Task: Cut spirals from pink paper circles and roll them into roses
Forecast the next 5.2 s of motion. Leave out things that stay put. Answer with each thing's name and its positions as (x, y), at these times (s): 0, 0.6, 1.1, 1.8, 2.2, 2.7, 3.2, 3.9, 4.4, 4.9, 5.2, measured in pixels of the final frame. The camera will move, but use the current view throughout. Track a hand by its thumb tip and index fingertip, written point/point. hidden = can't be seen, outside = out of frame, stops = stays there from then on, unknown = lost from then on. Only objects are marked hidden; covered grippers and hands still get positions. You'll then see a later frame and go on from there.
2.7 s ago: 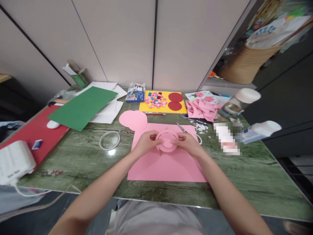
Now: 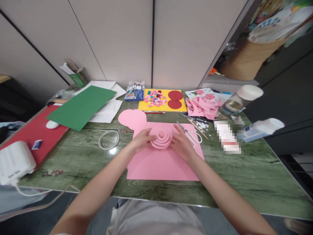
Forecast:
pink paper spiral: (161, 138) (162, 141) (162, 144) (163, 143) (163, 143) (163, 143) (163, 143) (163, 143) (163, 141) stops
roll of double-sided tape: (109, 140) (109, 140) (109, 140) (109, 140) (109, 140) (104, 131) (155, 127) (140, 125) (141, 128) stops
left hand: (160, 137)/(161, 132) (158, 130)/(165, 138) (158, 144)/(165, 139) (150, 134)/(157, 127) (134, 134)/(132, 132) (116, 132)/(120, 128) (153, 134)/(155, 127) (146, 132)/(149, 128) (159, 145)/(160, 146) (164, 138)/(164, 138) (164, 137)/(164, 140)
right hand: (173, 134)/(174, 124) (166, 145)/(165, 129) (174, 135)/(171, 127) (173, 139)/(167, 138) (170, 145)/(165, 148) (177, 136)/(171, 135) (175, 144)/(168, 147) (167, 143)/(165, 138) (166, 143)/(166, 142) (167, 137)/(168, 139) (167, 136)/(167, 139)

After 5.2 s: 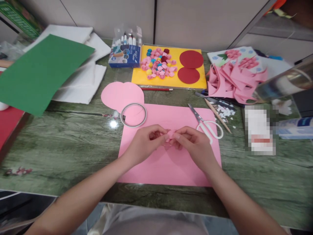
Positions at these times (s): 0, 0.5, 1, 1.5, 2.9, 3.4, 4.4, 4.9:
white-handled scissors: (205, 125) (202, 124) (207, 125) (214, 152) (205, 157) (204, 157) (207, 159) (209, 124)
left hand: (170, 136)/(169, 137) (165, 132)/(163, 135) (164, 133)/(163, 134) (166, 137)/(167, 130) (169, 146)/(172, 125) (168, 145)/(172, 125) (166, 142)/(170, 126) (160, 138)/(164, 131)
right hand: (174, 134)/(175, 137) (198, 131)/(203, 127) (209, 134)/(209, 133) (220, 164)/(202, 153) (210, 163)/(203, 170) (210, 162)/(206, 170) (212, 164)/(208, 171) (209, 128)/(211, 133)

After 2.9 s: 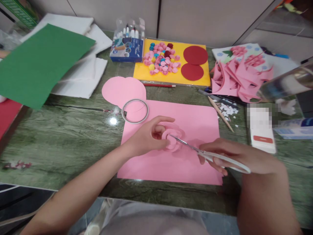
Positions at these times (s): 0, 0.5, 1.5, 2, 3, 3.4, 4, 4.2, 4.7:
roll of double-sided tape: (135, 111) (135, 111) (135, 111) (135, 111) (136, 110) (162, 120) (163, 124) (163, 123) (161, 121)
white-handled scissors: (208, 154) (207, 154) (211, 156) (213, 121) (213, 118) stops
left hand: (171, 143)/(175, 122) (171, 142)/(174, 122) (169, 139)/(173, 123) (163, 134)/(166, 127) (141, 121)/(139, 121) (164, 135)/(163, 132) (173, 140)/(173, 133) (172, 140)/(172, 134) (171, 139)/(170, 132)
right hand: (215, 161)/(205, 168) (214, 160)/(208, 168) (215, 162)/(210, 169) (212, 126)/(214, 131) (176, 140)/(170, 139) (180, 137)/(175, 134) (183, 134)/(179, 129) stops

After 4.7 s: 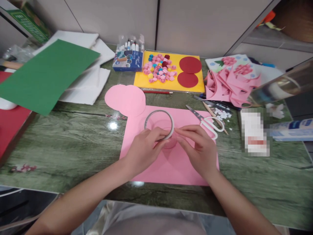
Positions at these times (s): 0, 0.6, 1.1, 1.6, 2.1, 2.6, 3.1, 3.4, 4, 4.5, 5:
roll of double-sided tape: (159, 125) (158, 127) (158, 126) (142, 110) (123, 110) stops
small white piece of tape: hidden hidden hidden hidden (172, 128) (165, 132) (171, 138) (174, 138) (169, 139) stops
left hand: (168, 141)/(168, 136) (167, 140)/(168, 135) (165, 143)/(167, 138) (149, 125)/(150, 120) (166, 135)/(168, 132) (162, 133)/(161, 136) (171, 139)/(171, 143) (171, 140)/(174, 140) (154, 149)/(162, 145) stops
right hand: (179, 137)/(175, 131) (177, 138)/(171, 133) (175, 138)/(175, 138) (197, 123)/(193, 120) (184, 143)/(173, 126) (177, 142)/(167, 131) (177, 136)/(176, 135) (181, 139)/(179, 139) (171, 136)/(171, 138) stops

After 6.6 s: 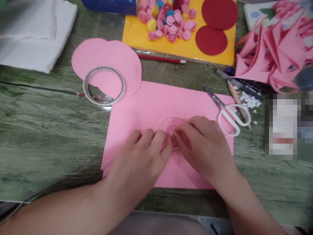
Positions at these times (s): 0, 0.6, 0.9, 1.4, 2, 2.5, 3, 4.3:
small white piece of tape: (173, 134) (173, 137) (172, 135) hidden hidden (172, 141) stops
left hand: (157, 151)/(168, 138) (156, 151)/(170, 138) (156, 152)/(169, 139) (155, 145)/(173, 139) (152, 151)/(172, 143) (160, 148)/(169, 147) (162, 123)/(161, 118) (161, 122)/(169, 114)
right hand: (178, 133)/(179, 136) (176, 129)/(185, 124) (177, 125)/(186, 118) (174, 128)/(186, 119) (174, 133)/(185, 123) (175, 131)/(184, 123) (173, 133)/(185, 122) (185, 120)/(181, 117)

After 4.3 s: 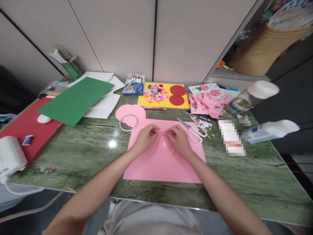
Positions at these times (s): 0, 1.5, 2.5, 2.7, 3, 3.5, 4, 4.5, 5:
left hand: (156, 134)/(159, 130) (168, 146)/(168, 145) (164, 138)/(163, 141) (163, 136)/(161, 139) (164, 137)/(161, 140) stops
right hand: (168, 134)/(166, 133) (177, 133)/(177, 135) (171, 139)/(168, 140) (174, 137)/(170, 139) (169, 139)/(168, 139) (168, 139)/(167, 140) (167, 141)/(166, 139) (169, 139)/(166, 139) (168, 138)/(165, 139)

